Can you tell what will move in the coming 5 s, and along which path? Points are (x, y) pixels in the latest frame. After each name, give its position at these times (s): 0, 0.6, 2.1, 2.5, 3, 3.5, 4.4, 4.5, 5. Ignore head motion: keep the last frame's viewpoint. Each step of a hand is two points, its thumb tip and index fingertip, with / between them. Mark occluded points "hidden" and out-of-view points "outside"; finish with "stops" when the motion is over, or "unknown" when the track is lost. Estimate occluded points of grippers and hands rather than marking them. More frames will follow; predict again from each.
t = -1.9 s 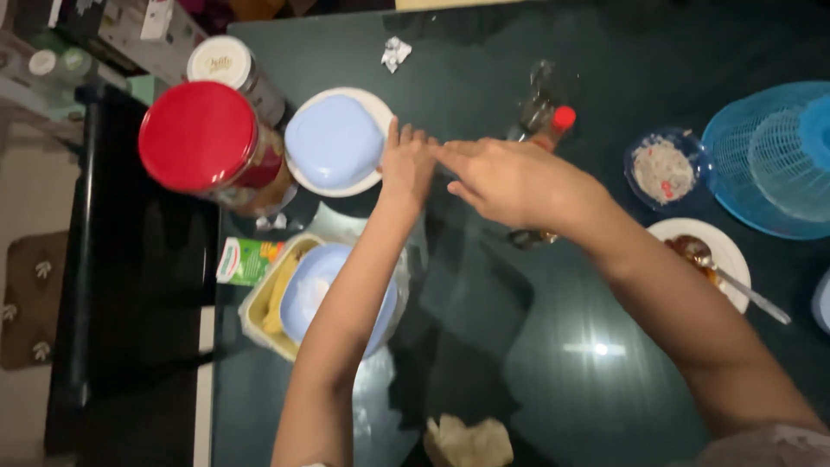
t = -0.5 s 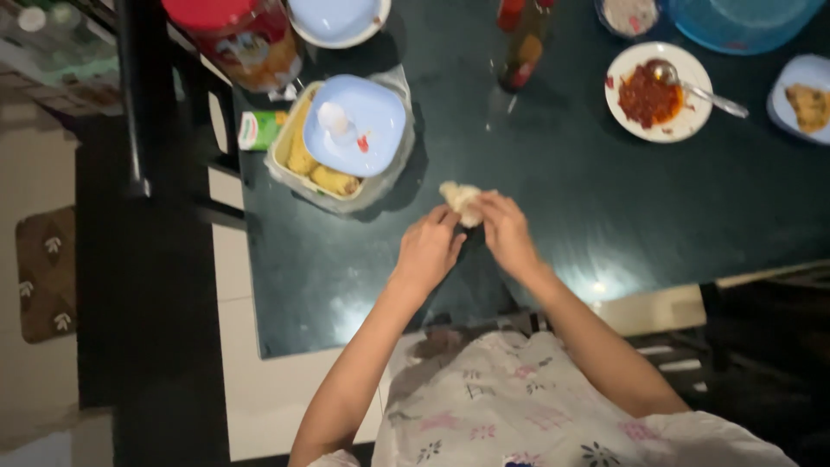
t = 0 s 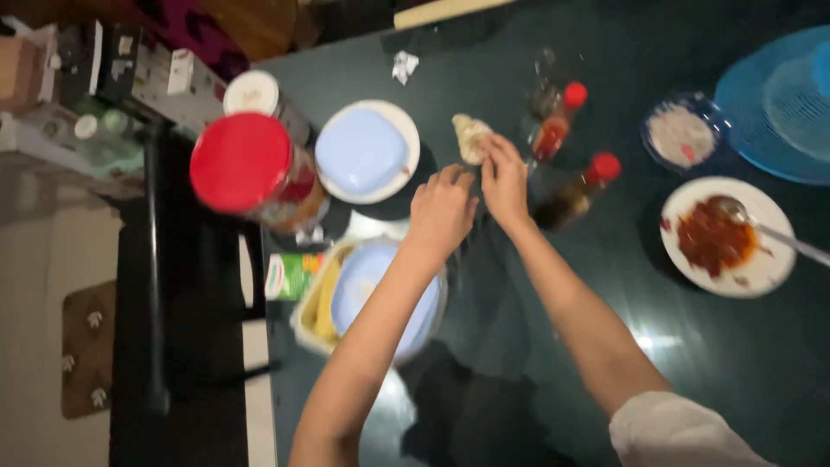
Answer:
pale yellow wiping cloth: (472, 137) (457, 21) (441, 119) (469, 207) (504, 328) (525, 425) (532, 451) (525, 431) (501, 329)
crumpled white paper scrap: (405, 66) (421, 57) (397, 112) stops
left hand: (472, 205)/(471, 175) (431, 72)/(425, 57) (445, 142)/(443, 131) (478, 226)/(473, 215) (511, 332)/(489, 300) (534, 437)/(501, 392) (510, 449)/(505, 414) (505, 433)/(501, 398) (491, 326)/(486, 299)
right hand: (484, 155)/(477, 143) (472, 36)/(467, 29) (430, 159)/(424, 138) (456, 243)/(452, 214) (491, 332)/(486, 302) (513, 426)/(495, 407) outside/(514, 436) (520, 452)/(510, 417) (500, 342)/(492, 311)

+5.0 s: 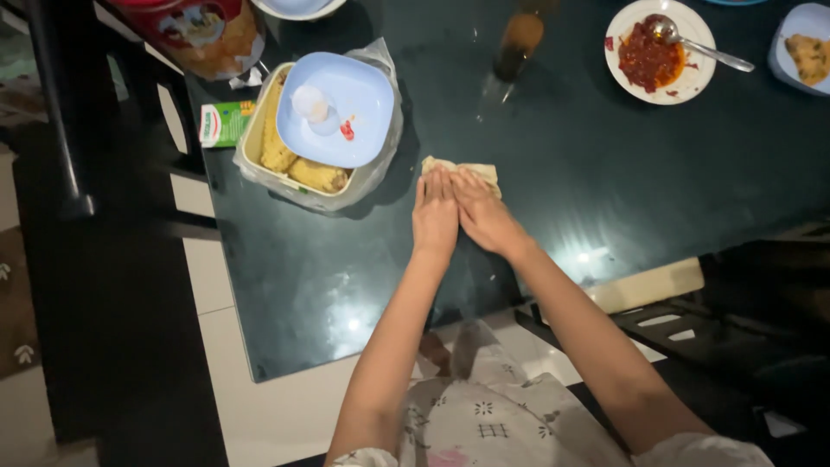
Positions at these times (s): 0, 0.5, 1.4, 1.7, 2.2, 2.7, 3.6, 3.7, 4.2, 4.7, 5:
pale yellow wiping cloth: (460, 175) (431, 97) outside outside outside outside (431, 127) (431, 147) (440, 214) (473, 289) (474, 298)
left hand: (449, 197)/(442, 169) (450, 123)/(440, 90) (389, 27)/(384, 9) outside outside (365, 14)/outside (435, 192)/(438, 177) (431, 199)/(435, 186) (426, 243)/(429, 216) (462, 319)/(462, 292) (469, 328)/(465, 306)
right hand: (459, 205)/(449, 174) (422, 135)/(413, 100) outside outside outside (353, 22)/outside (414, 164)/(404, 155) (415, 181)/(400, 166) (436, 252)/(438, 252) (476, 324)/(475, 322) (494, 328)/(474, 318)

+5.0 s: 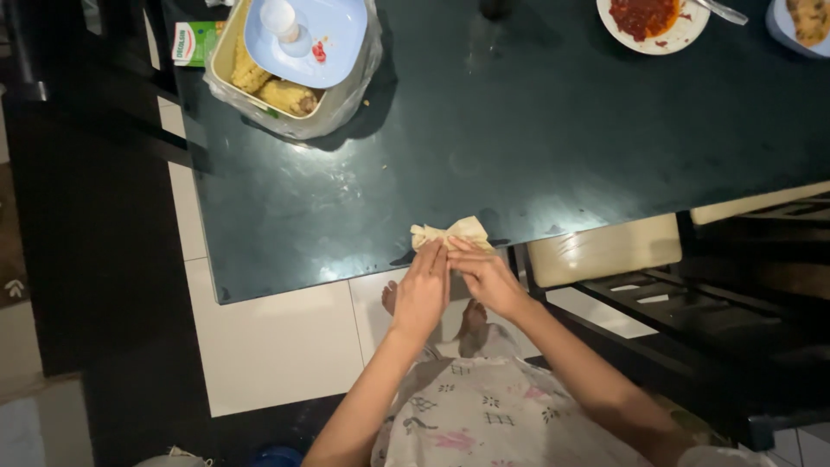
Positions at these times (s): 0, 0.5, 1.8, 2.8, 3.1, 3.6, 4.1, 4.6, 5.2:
pale yellow wiping cloth: (450, 236) (419, 169) stops
tub of corn with blue dish and plastic wrapping: (293, 54) (293, 54) (289, 31) (502, 48) (543, 74) stops
left hand: (444, 268)/(441, 246) (419, 194)/(415, 171) (275, 118)/(263, 109) (452, 118)/(442, 96) (481, 110)/(469, 89) outside outside outside outside
right hand: (469, 273)/(450, 261) (441, 197)/(417, 182) (378, 14)/(373, 13) (551, 76)/(562, 57) (491, 55)/(502, 24) outside outside outside outside

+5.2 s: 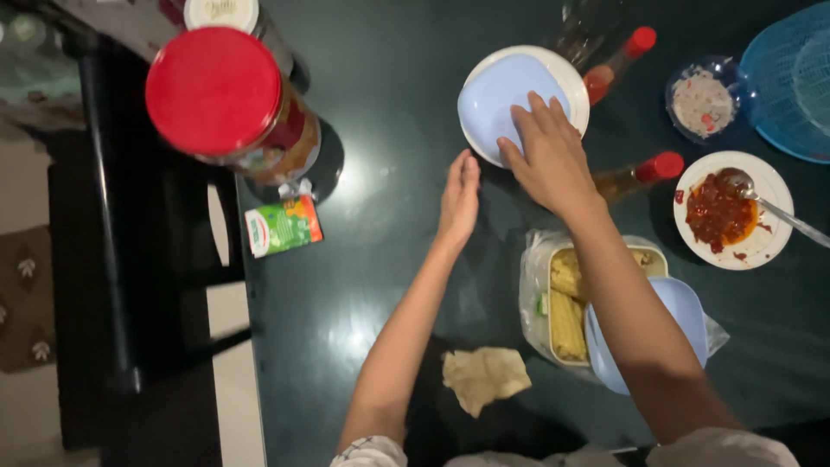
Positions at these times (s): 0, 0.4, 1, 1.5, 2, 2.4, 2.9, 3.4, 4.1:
pale yellow wiping cloth: (485, 377) (485, 377) (482, 351) (488, 415) (486, 365) (472, 275) (452, 182) (428, 113) (404, 5)
left hand: (470, 163)/(467, 152) (448, 262)/(446, 244) (466, 367)/(470, 339) (475, 430)/(471, 401) (474, 378)/(472, 345) (467, 296)/(462, 264) (451, 208)/(445, 182) (427, 141)/(423, 112) (409, 41)/(403, 14)
right hand: (503, 144)/(518, 110) (481, 255)/(480, 217) (480, 376)/(477, 343) (480, 453)/(479, 414) (480, 394)/(479, 356) (469, 299)/(466, 266) (447, 204)/(450, 179) (408, 127)/(424, 110) (383, 18)/(388, 8)

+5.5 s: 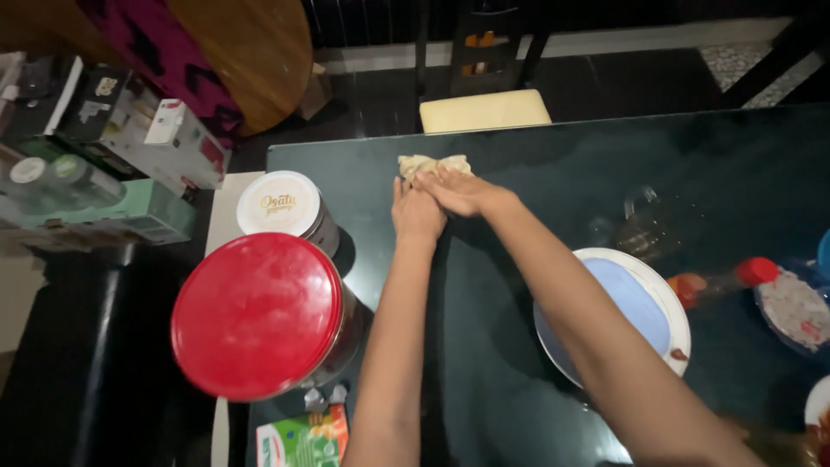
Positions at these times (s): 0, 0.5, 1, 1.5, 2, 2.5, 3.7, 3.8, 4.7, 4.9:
pale yellow wiping cloth: (434, 167) (443, 224) (460, 313) (477, 425) outside outside outside outside (454, 367) (442, 318)
left hand: (438, 196)/(428, 170) (447, 255)/(438, 229) (456, 354)/(452, 318) outside/(471, 428) outside outside outside outside (448, 393)/(442, 357) (438, 342)/(434, 312)
right hand: (419, 175)/(434, 165) (421, 243)/(424, 229) (440, 346)/(446, 313) outside/(466, 426) outside outside outside outside (452, 420)/(447, 377) (442, 362)/(437, 326)

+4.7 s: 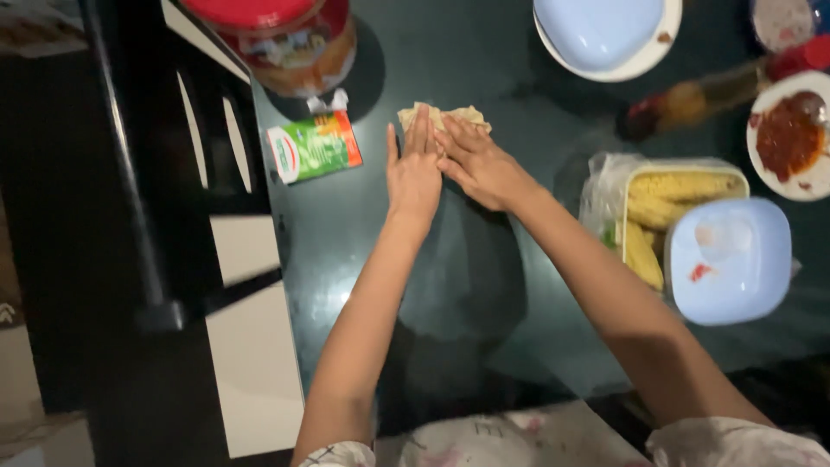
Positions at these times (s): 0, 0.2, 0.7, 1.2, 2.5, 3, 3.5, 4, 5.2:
pale yellow wiping cloth: (444, 123) (431, 76) outside outside outside outside (381, 38) (396, 124) (434, 305)
left hand: (436, 153)/(430, 120) (426, 106)/(422, 76) (409, 20)/outside outside outside (364, 4)/outside (393, 77)/(375, 45) (398, 163)/(385, 132) (414, 337)/(415, 306)
right hand: (441, 165)/(437, 132) (432, 114)/(425, 84) outside outside outside outside (376, 60)/(378, 39) (391, 158)/(394, 129) (431, 356)/(422, 324)

